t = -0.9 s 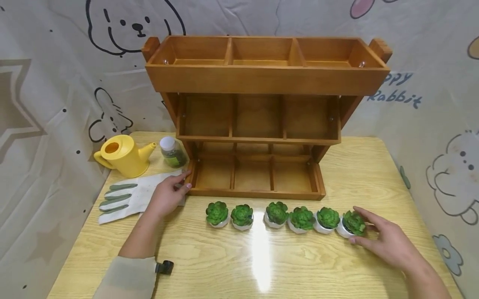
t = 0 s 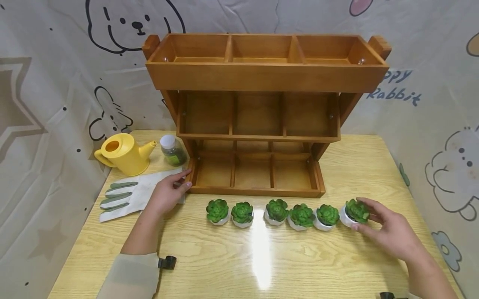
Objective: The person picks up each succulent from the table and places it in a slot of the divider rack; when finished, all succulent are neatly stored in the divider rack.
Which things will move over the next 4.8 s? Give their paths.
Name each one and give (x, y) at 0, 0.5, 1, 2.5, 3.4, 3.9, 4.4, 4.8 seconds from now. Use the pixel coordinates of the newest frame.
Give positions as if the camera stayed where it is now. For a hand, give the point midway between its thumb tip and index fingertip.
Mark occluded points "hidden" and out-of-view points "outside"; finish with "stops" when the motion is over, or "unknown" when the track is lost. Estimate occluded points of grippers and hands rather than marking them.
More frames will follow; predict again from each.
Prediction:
green succulent in white pot: (354, 213) (350, 200) (344, 185) (324, 145) (308, 121) (299, 120) stops
right hand: (351, 209) (347, 197) (342, 183) (324, 142) (307, 120) (299, 120) stops

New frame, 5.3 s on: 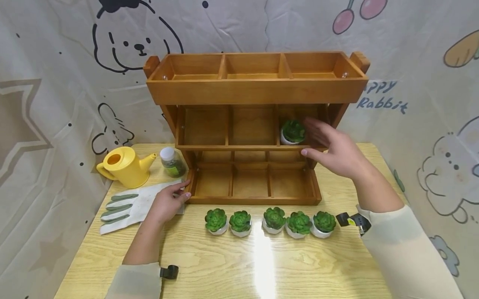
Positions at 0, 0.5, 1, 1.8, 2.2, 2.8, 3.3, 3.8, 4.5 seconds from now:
green succulent in white pot: (323, 224) (323, 224) (323, 224) (323, 224) (323, 224) (323, 224) (323, 225) (324, 224) (325, 214)
right hand: (301, 136) (316, 149) (324, 167) (321, 193) (321, 207) (316, 221) (317, 221) (319, 221) (320, 211)

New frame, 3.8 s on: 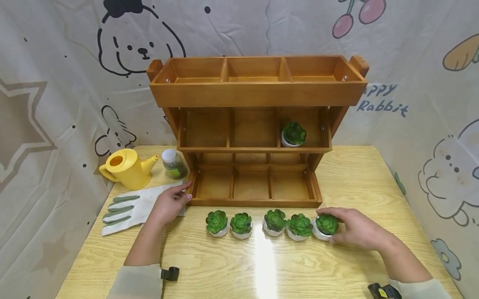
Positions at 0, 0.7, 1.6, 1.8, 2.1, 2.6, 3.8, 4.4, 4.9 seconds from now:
green succulent in white pot: (325, 227) (325, 216) (313, 200) (311, 196) (304, 189) (289, 176) (259, 134) (252, 135) (251, 136)
right hand: (320, 224) (321, 213) (308, 199) (305, 196) (299, 189) (287, 176) (260, 135) (253, 137) (251, 139)

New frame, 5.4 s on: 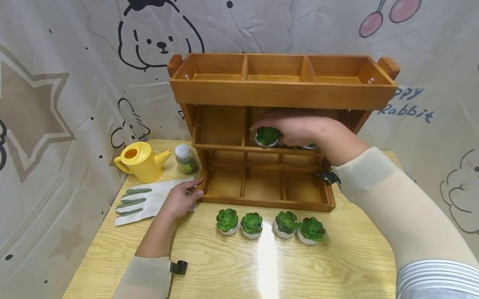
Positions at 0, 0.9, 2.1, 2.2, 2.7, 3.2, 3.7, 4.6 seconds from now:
right hand: (266, 135) (270, 140) (282, 183) (283, 186) (290, 200) (298, 212) (302, 224) (305, 227)

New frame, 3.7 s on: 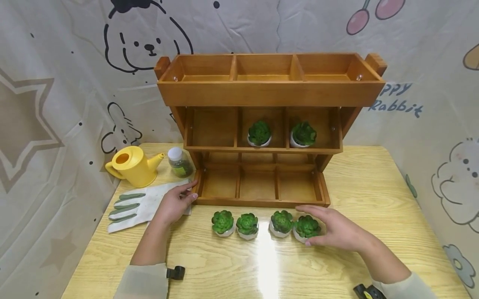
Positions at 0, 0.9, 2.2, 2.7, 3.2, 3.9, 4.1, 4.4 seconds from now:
green succulent in white pot: (306, 229) (306, 229) (305, 214) (297, 208) (287, 200) (269, 186) (262, 182) (255, 173)
right hand: (298, 223) (301, 225) (299, 212) (292, 206) (281, 198) (264, 186) (258, 180) (251, 173)

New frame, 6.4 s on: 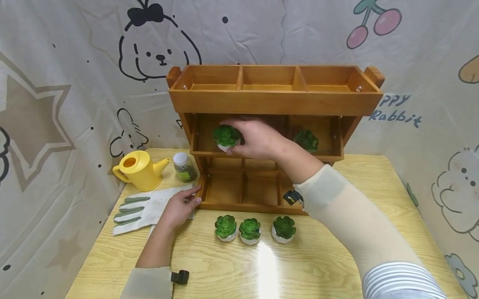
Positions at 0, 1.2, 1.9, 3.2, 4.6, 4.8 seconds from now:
right hand: (224, 138) (221, 143) (225, 144) (247, 168) (267, 207) (268, 212)

